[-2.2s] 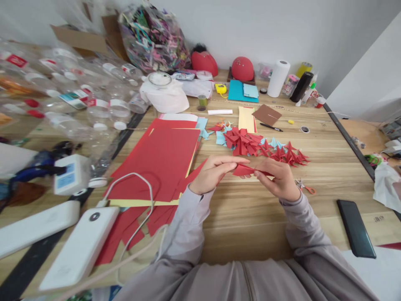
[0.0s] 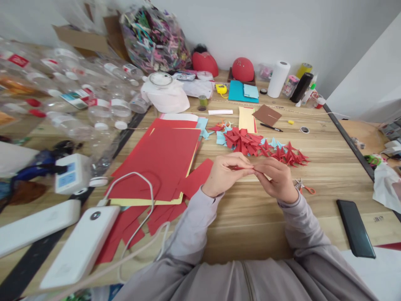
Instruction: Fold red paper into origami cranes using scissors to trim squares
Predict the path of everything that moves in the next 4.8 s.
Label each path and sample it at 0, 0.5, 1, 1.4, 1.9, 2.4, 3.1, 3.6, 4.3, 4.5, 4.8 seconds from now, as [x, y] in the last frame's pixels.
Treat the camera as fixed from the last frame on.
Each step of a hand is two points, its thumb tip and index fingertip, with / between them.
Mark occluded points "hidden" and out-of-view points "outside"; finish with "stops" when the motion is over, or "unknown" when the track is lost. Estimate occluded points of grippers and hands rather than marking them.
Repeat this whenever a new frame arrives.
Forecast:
left hand: [258, 174]/[255, 170] [256, 171]/[254, 173] [254, 173]/[254, 165] [252, 169]/[251, 166] [253, 169]/[253, 170] [249, 175]/[251, 167] [253, 168]/[252, 169] [252, 173]/[256, 173] [248, 172]/[251, 174] stops

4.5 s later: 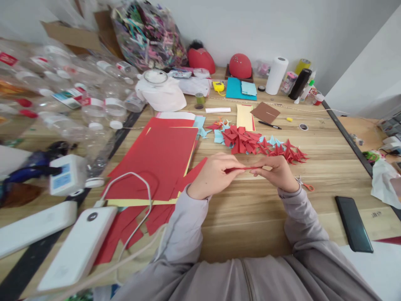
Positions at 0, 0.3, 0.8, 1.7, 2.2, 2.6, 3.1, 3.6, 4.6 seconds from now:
folded red origami paper: [244, 169] [243, 168] [245, 165] [249, 179] [245, 177] [243, 176] [243, 177] [245, 174] [251, 159]
left hand: [245, 169]/[248, 171] [246, 168]/[248, 169] [254, 162]/[253, 161] [262, 172]/[259, 180] [256, 170]/[253, 178] [253, 170]/[250, 177] [254, 169]/[250, 178] [256, 167]/[251, 177] [248, 160]/[252, 161]
right hand: [251, 172]/[250, 172] [251, 170]/[254, 173] [255, 157]/[258, 164] [252, 159]/[253, 175] [259, 154]/[265, 172] [262, 153]/[269, 171] [258, 154]/[266, 172] [249, 161]/[258, 176] [265, 146]/[266, 163]

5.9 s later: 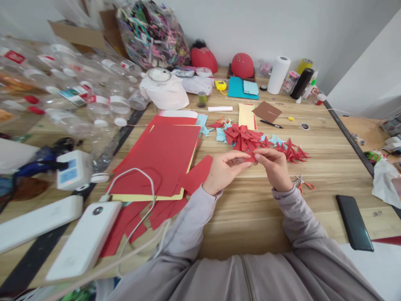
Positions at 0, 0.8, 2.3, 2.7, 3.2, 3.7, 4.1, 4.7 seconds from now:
left hand: [254, 163]/[251, 158] [252, 159]/[250, 158] [252, 162]/[248, 163] [253, 160]/[249, 162] [251, 159]/[248, 160] [250, 159]/[246, 160] [251, 160]/[243, 158] [254, 161]/[241, 156]
right hand: [255, 156]/[254, 153] [253, 159]/[252, 156] [249, 164]/[249, 161] [251, 162]/[251, 159] [252, 163]/[252, 157] [253, 160]/[253, 156] [251, 162]/[252, 155] [251, 163]/[251, 156]

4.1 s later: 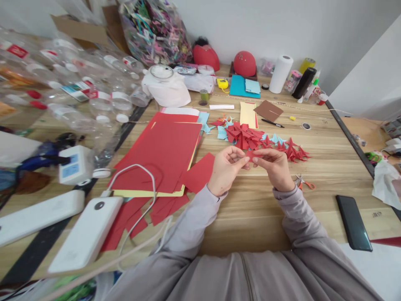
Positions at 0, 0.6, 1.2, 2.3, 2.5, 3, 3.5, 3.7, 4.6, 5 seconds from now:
folded red origami paper: [251, 156] [250, 156] [252, 157] [253, 153] [253, 154] [248, 148] [250, 149] [254, 152] stops
left hand: [253, 158]/[244, 157] [255, 159]/[243, 155] [253, 161]/[242, 157] [249, 162]/[253, 159] [249, 163]/[255, 163] [247, 155]/[244, 150] [254, 158]/[245, 152] [253, 159]/[242, 149] [252, 155]/[248, 154] [252, 155]/[247, 154]
right hand: [252, 160]/[253, 153] [252, 162]/[253, 155] [255, 161]/[255, 152] [258, 154]/[255, 150] [255, 156]/[252, 154] [257, 161]/[250, 156] [255, 157]/[254, 146] [262, 152]/[257, 149] [254, 163]/[253, 160] [254, 160]/[252, 159]

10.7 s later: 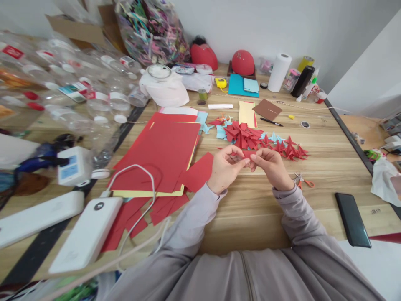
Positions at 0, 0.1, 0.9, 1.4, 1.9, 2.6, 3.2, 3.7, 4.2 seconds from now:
folded red origami paper: [248, 155] [249, 155] [252, 151] [252, 151] [255, 154] [256, 149] [257, 148] [268, 155] [270, 158]
left hand: [252, 161]/[242, 158] [252, 160]/[242, 158] [251, 156]/[247, 143] [250, 156]/[247, 148] [252, 158]/[248, 155] [248, 153]/[245, 155] [252, 157]/[251, 159] [252, 158]/[251, 160] [251, 155]/[249, 156]
right hand: [254, 154]/[255, 162] [254, 154]/[253, 162] [260, 148]/[263, 159] [256, 151]/[258, 162] [265, 145]/[265, 163] [252, 155]/[251, 161] [253, 158]/[254, 156] [268, 158]/[268, 161] [272, 162]/[272, 162]

